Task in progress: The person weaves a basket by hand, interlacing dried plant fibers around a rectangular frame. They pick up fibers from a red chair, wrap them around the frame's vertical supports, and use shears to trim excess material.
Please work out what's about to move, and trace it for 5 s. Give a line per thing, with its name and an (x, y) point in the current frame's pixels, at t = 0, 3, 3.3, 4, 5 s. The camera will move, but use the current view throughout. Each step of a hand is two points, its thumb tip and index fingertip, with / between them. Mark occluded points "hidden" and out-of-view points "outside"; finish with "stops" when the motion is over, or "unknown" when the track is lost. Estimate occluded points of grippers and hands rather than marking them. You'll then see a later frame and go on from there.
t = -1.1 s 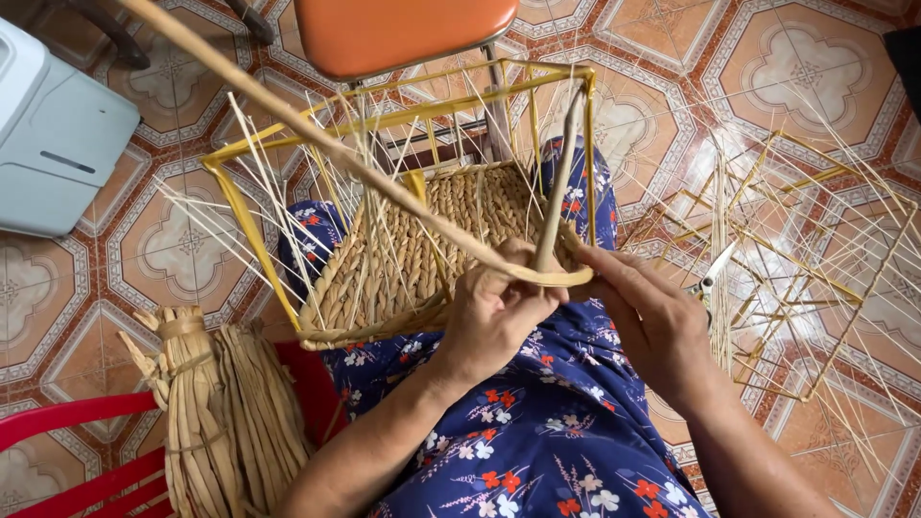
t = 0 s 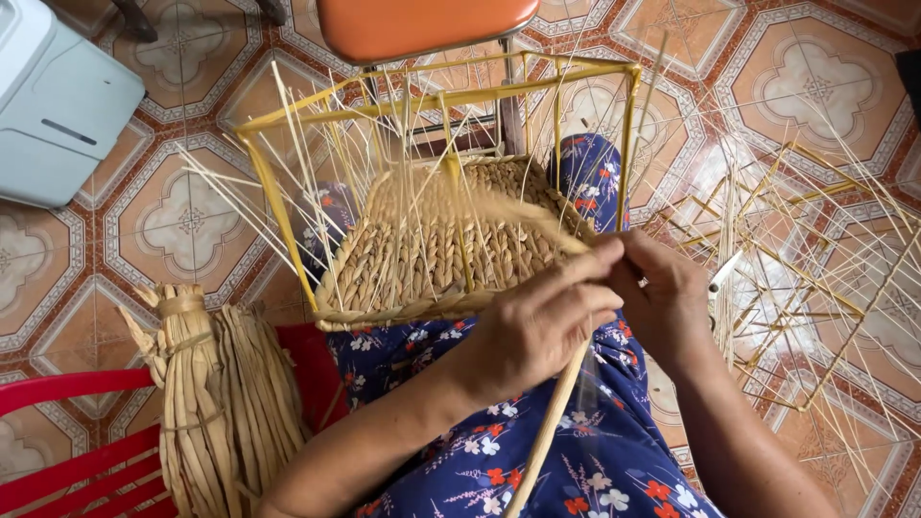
woven basket with yellow wire frame: (449, 237) hidden (455, 229) (402, 236) (417, 234)
thick dried fiber strand: (554, 410) hidden (606, 346) (501, 418) (456, 466)
long dried fiber strand: hidden (178, 407) (131, 419) (343, 372) (348, 385)
left hand: (605, 309)/(608, 282) (163, 378)/(168, 364) (89, 372)/(115, 348) (540, 298)/(541, 285) (520, 348)/(526, 287)

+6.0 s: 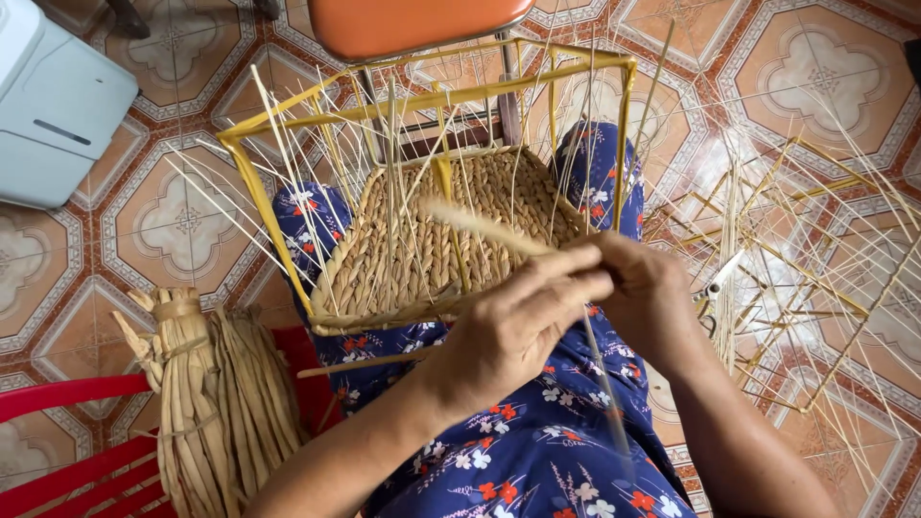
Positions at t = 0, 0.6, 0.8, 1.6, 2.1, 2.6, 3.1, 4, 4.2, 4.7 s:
thick dried fiber strand: (497, 233) (555, 288) (240, 393) (448, 112) (500, 352) (519, 299) (473, 267) (466, 225) hidden hidden
long dried fiber strand: (597, 360) (368, 402) (513, 301) (493, 324) (354, 281) (323, 406) (375, 180) (371, 235) (358, 230) (490, 348)
left hand: (603, 297)/(601, 283) (496, 328)/(528, 273) (474, 318)/(488, 280) (545, 248)/(561, 238) (483, 291)/(470, 267) (478, 310)/(476, 298) (533, 334)/(498, 307) (501, 312)/(513, 303) (537, 321)/(512, 257) (468, 320)/(459, 301)
right hand: (583, 264)/(579, 250) (615, 250)/(637, 224) (584, 293)/(594, 229) (569, 268)/(568, 258) (544, 293)/(536, 271) (569, 277)/(563, 261) (537, 272)/(539, 255) (529, 278)/(524, 252) (537, 280)/(536, 262) (528, 273)/(534, 265)

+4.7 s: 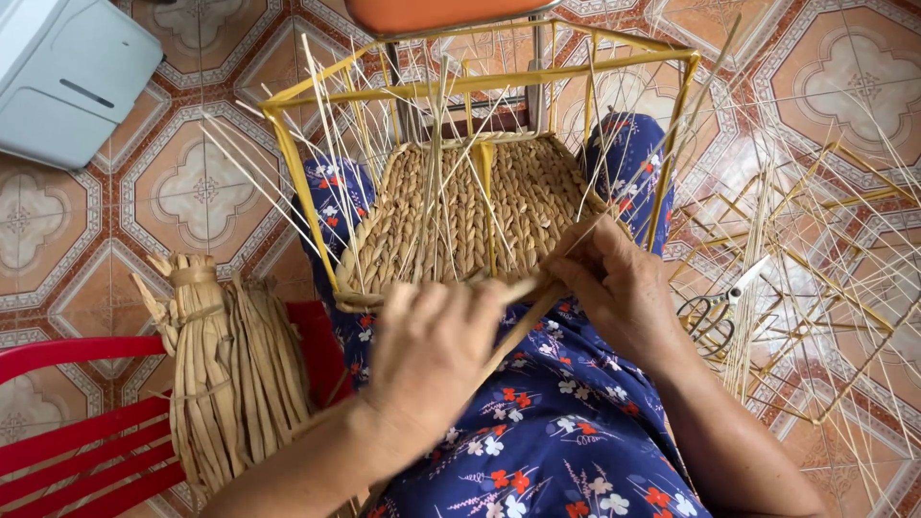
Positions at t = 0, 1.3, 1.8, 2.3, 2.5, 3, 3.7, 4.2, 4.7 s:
long dried fiber strand: (511, 338) (483, 172) (255, 405) (231, 417) (227, 416) (400, 364) (402, 377) (285, 507) (213, 374)
left hand: (490, 309)/(483, 289) (511, 253)/(526, 256) (471, 303)/(456, 269) (466, 292)/(462, 265) (497, 351)/(477, 330) (488, 243)/(488, 186) (224, 316)/(188, 288) (412, 319)/(431, 279) (344, 257)/(390, 274)
right hand: (555, 265)/(562, 257) (546, 252)/(540, 241) (529, 255)/(532, 247) (492, 304)/(486, 270) (506, 274)/(513, 255) (511, 260)/(510, 261) (512, 255)/(508, 230) (501, 309)/(494, 254) (470, 287)/(468, 272)

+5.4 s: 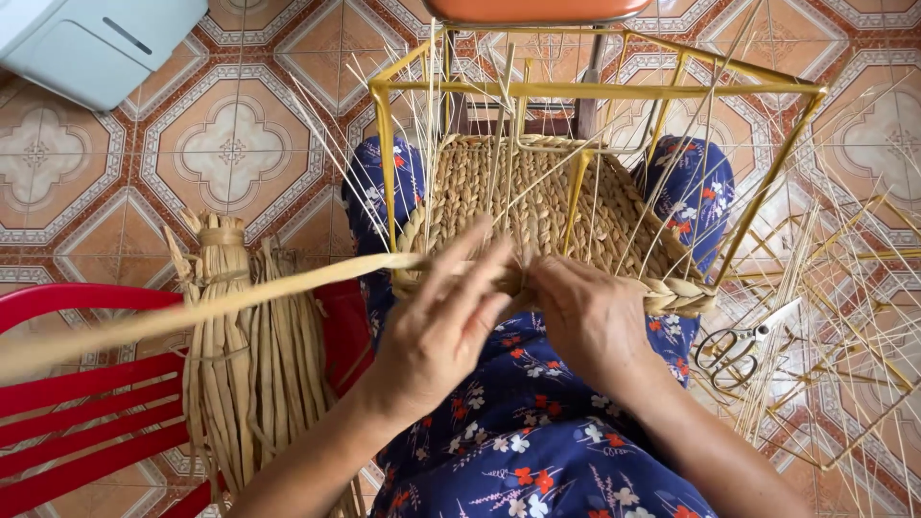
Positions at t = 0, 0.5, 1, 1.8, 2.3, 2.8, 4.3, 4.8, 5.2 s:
woven basket with yellow wire frame: (550, 209) (547, 208) (545, 211) (527, 216) (510, 225) (512, 225) (534, 222) (538, 217) (544, 214)
long dried fiber strand: (230, 304) (307, 311) (252, 321) (262, 424) (405, 368) (387, 389) (392, 451) (409, 439) (559, 215)
long dried fiber strand: hidden hidden hidden hidden hidden (259, 322) (316, 376) (322, 351) (323, 326)
left hand: (510, 294)/(504, 251) (508, 343)/(502, 282) (502, 342)/(459, 324) (470, 300)/(457, 267) (330, 292)/(329, 269) (275, 317)/(267, 318) (499, 324)/(495, 301) (504, 303)/(492, 286) (485, 389)/(479, 288)
right hand: (537, 274)/(534, 275) (557, 272)/(574, 247) (512, 282)/(513, 261) (501, 284)/(489, 266) (527, 303)/(533, 253) (591, 300)/(584, 295) (515, 299)/(524, 283) (523, 344)/(529, 332) (521, 270)/(525, 259)

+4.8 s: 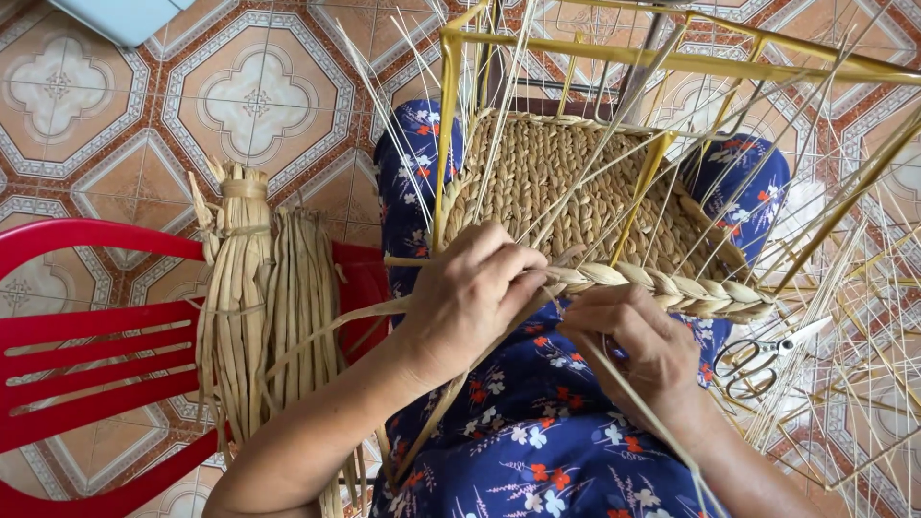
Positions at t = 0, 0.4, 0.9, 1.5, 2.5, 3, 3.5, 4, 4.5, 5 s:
long dried fiber strand: (439, 410) (618, 199) (319, 330) (514, 123) (270, 248) (305, 291) (304, 343) (435, 316) (449, 268) (239, 268)
long dried fiber strand: (360, 312) (363, 287) (429, 301) (326, 352) (198, 308) (389, 128) (347, 223) (352, 240) (450, 303) (427, 272)
left hand: (547, 285)/(537, 265) (518, 369)/(527, 265) (420, 218)/(464, 243) (514, 264)/(517, 269) (450, 268)/(449, 261) (478, 257)/(479, 232) (510, 247)/(486, 244) (334, 381)/(179, 257) (432, 264)/(436, 241) (409, 290)/(413, 260)
right hand: (565, 327)/(576, 316) (571, 252)/(576, 242) (521, 284)/(525, 263) (544, 255)/(545, 239) (483, 292)/(486, 266) (512, 268)/(518, 257) (527, 260)/(532, 247) (488, 253)/(494, 253) (498, 252)/(503, 239) (457, 292)/(464, 250)

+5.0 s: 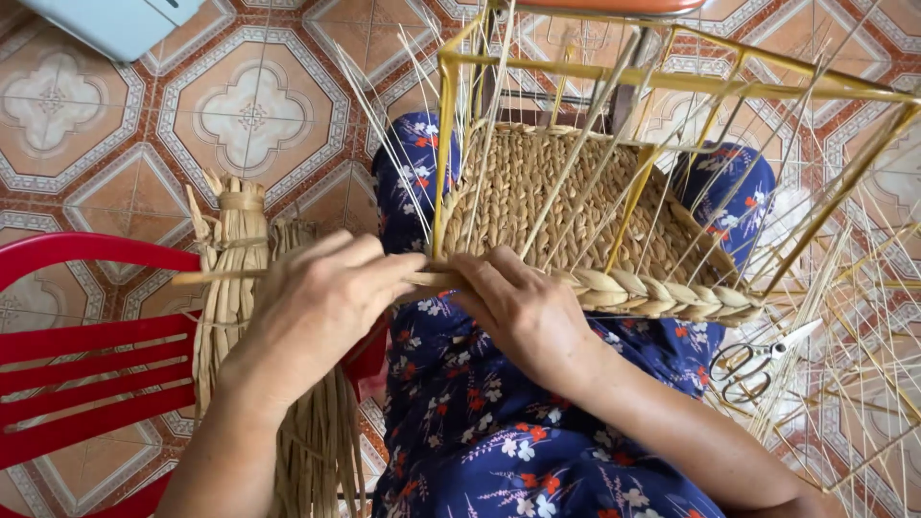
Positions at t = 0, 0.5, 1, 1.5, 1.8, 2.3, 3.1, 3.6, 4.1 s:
woven basket with yellow wire frame: (597, 209) (593, 207) (589, 206) (589, 207) (586, 211) (594, 214) (590, 212) (595, 218) (615, 205)
long dried fiber strand: (237, 275) (446, 126) (423, 301) (304, 302) hidden hidden (405, 320) (415, 306) hidden
long dried fiber strand: (424, 278) (455, 280) (300, 228) (344, 246) (218, 271) (429, 90) (466, 125) (354, 252) (290, 222)
left hand: (407, 296)/(411, 265) (469, 249)/(483, 241) (421, 271)/(399, 220) (435, 273)/(429, 259) (425, 269)/(411, 270) (441, 229)/(445, 192) (391, 248)/(389, 250) (406, 318)/(406, 301) (439, 245)/(441, 235)
right hand: (455, 297)/(461, 255) (486, 261)/(485, 242) (471, 255)/(470, 236) (489, 243)/(499, 235) (431, 287)/(428, 252) (468, 245)/(488, 218) (483, 240)/(482, 217) (460, 255)/(454, 211) (432, 258)/(462, 232)

